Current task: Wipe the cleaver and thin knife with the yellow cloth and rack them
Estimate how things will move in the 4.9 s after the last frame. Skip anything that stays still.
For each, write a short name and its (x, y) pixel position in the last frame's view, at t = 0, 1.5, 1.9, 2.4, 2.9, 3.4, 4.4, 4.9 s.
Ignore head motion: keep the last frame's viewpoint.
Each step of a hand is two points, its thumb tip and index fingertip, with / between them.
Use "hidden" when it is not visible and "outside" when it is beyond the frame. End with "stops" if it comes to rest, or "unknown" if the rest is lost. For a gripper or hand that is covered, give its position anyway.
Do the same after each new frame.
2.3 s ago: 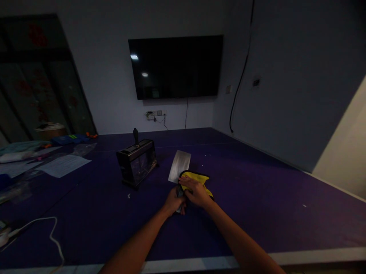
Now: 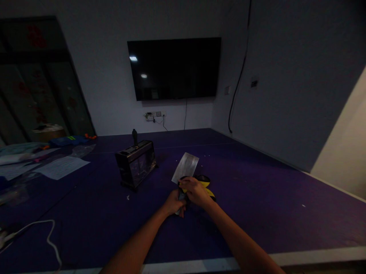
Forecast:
steel cleaver: (184, 172) (191, 176) (189, 172) (188, 173) (193, 181) (191, 174) (194, 181) (191, 173)
yellow cloth with black trim: (201, 187) (205, 177) (205, 182) (202, 186) (209, 182) (204, 184) (208, 181) (203, 188)
right hand: (190, 192)/(176, 187) (209, 176)/(200, 164) (194, 183)/(184, 178) (190, 186)/(180, 185) (212, 175)/(203, 165) (196, 186)/(183, 180) (212, 176)/(202, 167) (191, 190)/(178, 187)

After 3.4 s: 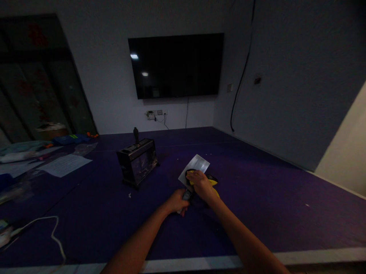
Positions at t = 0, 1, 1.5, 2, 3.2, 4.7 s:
steel cleaver: (192, 172) (195, 180) (192, 172) (195, 174) (198, 171) (191, 172)
right hand: (197, 184)/(185, 178) (213, 174)/(203, 166) (192, 188)/(179, 185) (198, 182)/(186, 177) (193, 187)/(180, 183) (191, 188)/(179, 185)

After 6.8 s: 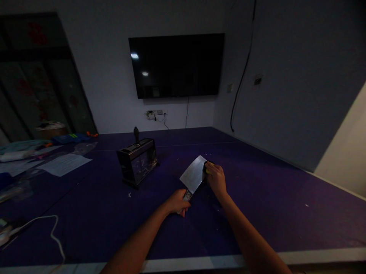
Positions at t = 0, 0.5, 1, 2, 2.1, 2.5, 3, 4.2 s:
steel cleaver: (192, 178) (186, 173) (178, 170) (182, 167) (184, 167) (189, 169) (187, 171) (189, 172)
yellow cloth with black trim: (209, 174) (207, 186) (205, 188) (200, 182) (199, 182) (202, 185) (204, 182) (204, 175)
left hand: (190, 207)/(189, 201) (188, 203)/(187, 197) (188, 194)/(183, 189) (176, 185)/(171, 182) (177, 185)/(173, 184) (184, 188)/(178, 187) (186, 188)/(183, 193) (185, 192)/(181, 198)
right hand: (211, 175)/(204, 166) (197, 187)/(183, 181) (192, 190)/(178, 185) (200, 175)/(198, 173) (199, 173)/(196, 174) (195, 173)/(196, 173) (197, 172)/(199, 173) (205, 178)/(194, 167)

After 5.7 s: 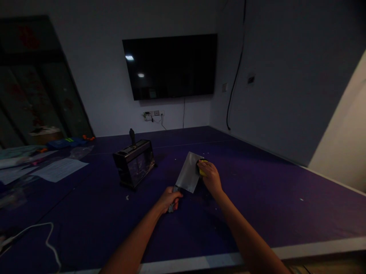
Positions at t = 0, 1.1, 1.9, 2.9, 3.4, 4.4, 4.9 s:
steel cleaver: (188, 176) (178, 171) (190, 179) (181, 170) (184, 170) (189, 170) (191, 173)
yellow cloth with black trim: (204, 171) (203, 186) (204, 171) (204, 185) stops
left hand: (183, 196)/(179, 197) (179, 188)/(177, 193) (184, 198)/(181, 200) (179, 191)/(177, 195) (180, 193)/(178, 197) (182, 194)/(179, 198) (183, 197)/(180, 199)
right hand: (206, 175)/(195, 165) (191, 191)/(176, 187) (206, 175)/(195, 165) (191, 188)/(177, 183) (193, 186)/(179, 180) (188, 189)/(175, 184) (193, 185)/(179, 179)

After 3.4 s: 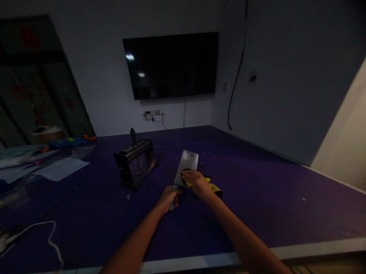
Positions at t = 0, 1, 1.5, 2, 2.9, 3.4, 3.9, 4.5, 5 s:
steel cleaver: (185, 170) (190, 170) (192, 172) (194, 184) (189, 177) (193, 182) (187, 174) (193, 179) (185, 173)
yellow cloth with black trim: (205, 183) (205, 186) (206, 184) (214, 175) (215, 175) (215, 177) (215, 179) (212, 181) (212, 181)
left hand: (181, 192)/(179, 196) (183, 193)/(180, 198) (184, 196)/(181, 198) (186, 200)/(183, 202) (183, 195)/(180, 196) (185, 199)/(183, 201) (182, 193)/(179, 197) (185, 198)/(182, 199) (181, 192)/(179, 195)
right hand: (194, 185)/(180, 179) (189, 188)/(176, 183) (194, 184)/(180, 178) (208, 174)/(198, 162) (209, 174)/(200, 162) (206, 175)/(196, 164) (206, 177)/(194, 166) (201, 179)/(188, 169) (202, 179)/(190, 169)

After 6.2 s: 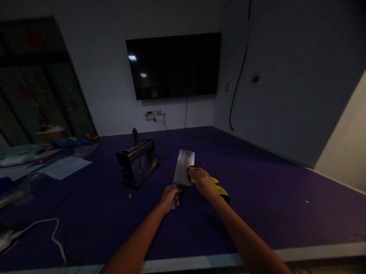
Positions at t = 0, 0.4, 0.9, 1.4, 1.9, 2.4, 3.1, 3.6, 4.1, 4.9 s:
steel cleaver: (182, 172) (186, 170) (180, 171) (182, 169) (173, 168) (154, 134) (125, 139) (131, 133) (136, 129) (145, 136)
left hand: (181, 190)/(179, 194) (183, 192)/(180, 197) (179, 189)/(178, 192) (180, 190)/(178, 193) (176, 185)/(174, 190) (153, 155)/(146, 157) (110, 142)/(104, 141) unknown
right hand: (198, 182)/(186, 173) (193, 184)/(181, 177) (190, 185)/(179, 180) (186, 188)/(176, 183) (193, 184)/(180, 178) (202, 182)/(192, 177) (201, 183)/(191, 178) stops

